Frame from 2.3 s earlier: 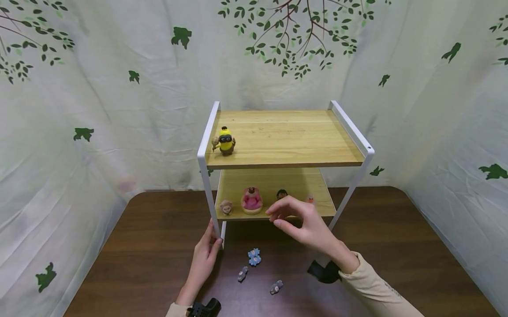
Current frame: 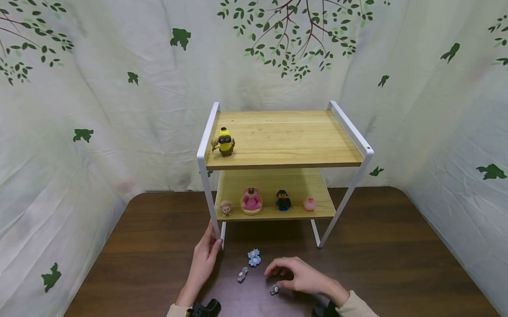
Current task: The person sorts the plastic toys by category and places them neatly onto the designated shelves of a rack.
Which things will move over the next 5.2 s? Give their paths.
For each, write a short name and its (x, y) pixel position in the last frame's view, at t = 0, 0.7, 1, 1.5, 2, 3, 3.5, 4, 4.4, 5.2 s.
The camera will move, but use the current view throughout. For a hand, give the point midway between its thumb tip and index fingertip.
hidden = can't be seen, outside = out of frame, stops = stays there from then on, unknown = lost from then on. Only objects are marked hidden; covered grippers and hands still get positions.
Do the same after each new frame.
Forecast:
small gray donkey figurine: (275, 289) (276, 287) (276, 286) (274, 280) (275, 266) (278, 247) (277, 235) (275, 226) (274, 217) (273, 200)
right hand: (263, 280) (263, 289) (262, 289) (263, 280) (265, 265) (268, 245) (268, 232) (266, 222) (264, 215) (265, 199)

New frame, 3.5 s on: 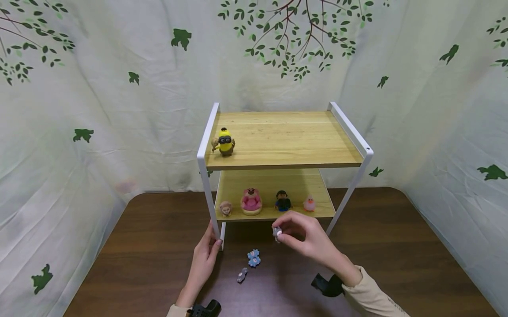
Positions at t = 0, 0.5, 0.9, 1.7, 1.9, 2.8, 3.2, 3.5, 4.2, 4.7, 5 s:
small gray donkey figurine: (277, 234) (275, 225) (274, 216) (273, 198) (273, 193) (270, 175) (270, 169) (271, 163) (263, 149) (260, 143) (259, 140)
right hand: (268, 232) (266, 222) (264, 215) (265, 198) (265, 194) (263, 175) (263, 170) (263, 163) (255, 148) (250, 140) (249, 138)

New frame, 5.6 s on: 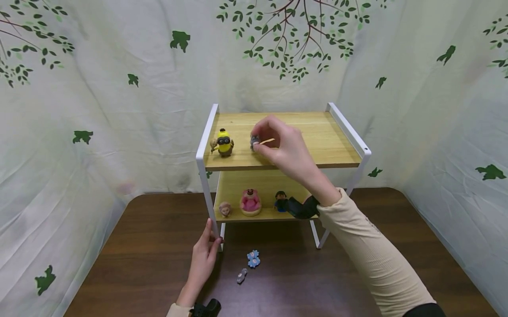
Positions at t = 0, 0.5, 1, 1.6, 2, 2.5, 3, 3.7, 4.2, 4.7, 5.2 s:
right hand: (246, 141) (243, 144) (244, 144) (253, 143) (260, 146) (264, 154) (267, 166) (267, 185) (265, 200) (260, 215) (256, 228)

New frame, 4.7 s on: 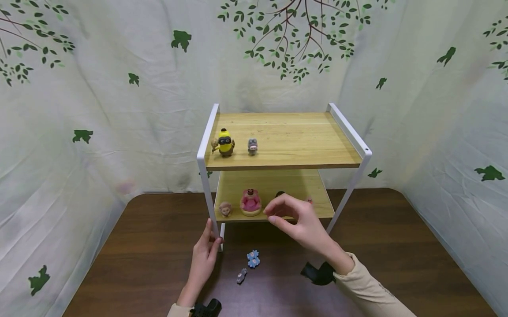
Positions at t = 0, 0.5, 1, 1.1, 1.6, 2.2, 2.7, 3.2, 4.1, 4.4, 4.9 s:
right hand: (260, 215) (256, 228) (253, 242) (252, 246) (249, 255) (244, 268) (239, 274) (236, 276) (237, 280) stops

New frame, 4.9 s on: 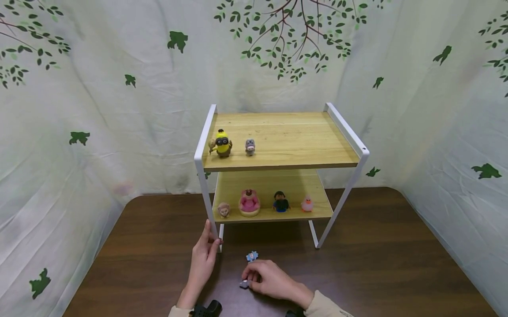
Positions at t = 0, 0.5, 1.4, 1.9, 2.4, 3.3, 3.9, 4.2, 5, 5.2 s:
small gray donkey figurine: (245, 284) (249, 283) (257, 267) (262, 259) (265, 254) (268, 244) (271, 234) (274, 229) (278, 213) (279, 209)
right hand: (238, 281) (240, 281) (246, 266) (251, 258) (254, 251) (258, 243) (261, 235) (263, 229) (268, 214) (269, 211)

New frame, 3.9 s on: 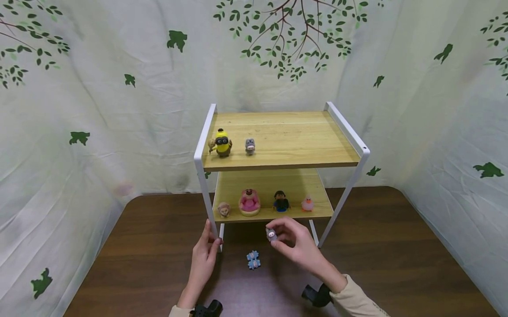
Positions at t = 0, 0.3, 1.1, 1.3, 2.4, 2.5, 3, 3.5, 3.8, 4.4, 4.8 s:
small gray donkey figurine: (271, 234) (274, 229) (278, 213) (279, 208) (284, 181) (285, 177) (287, 162) (285, 150) (284, 147) (282, 143) (278, 142)
right hand: (261, 234) (264, 228) (269, 213) (270, 211) (276, 183) (276, 179) (279, 164) (277, 152) (276, 146) (272, 142) (268, 142)

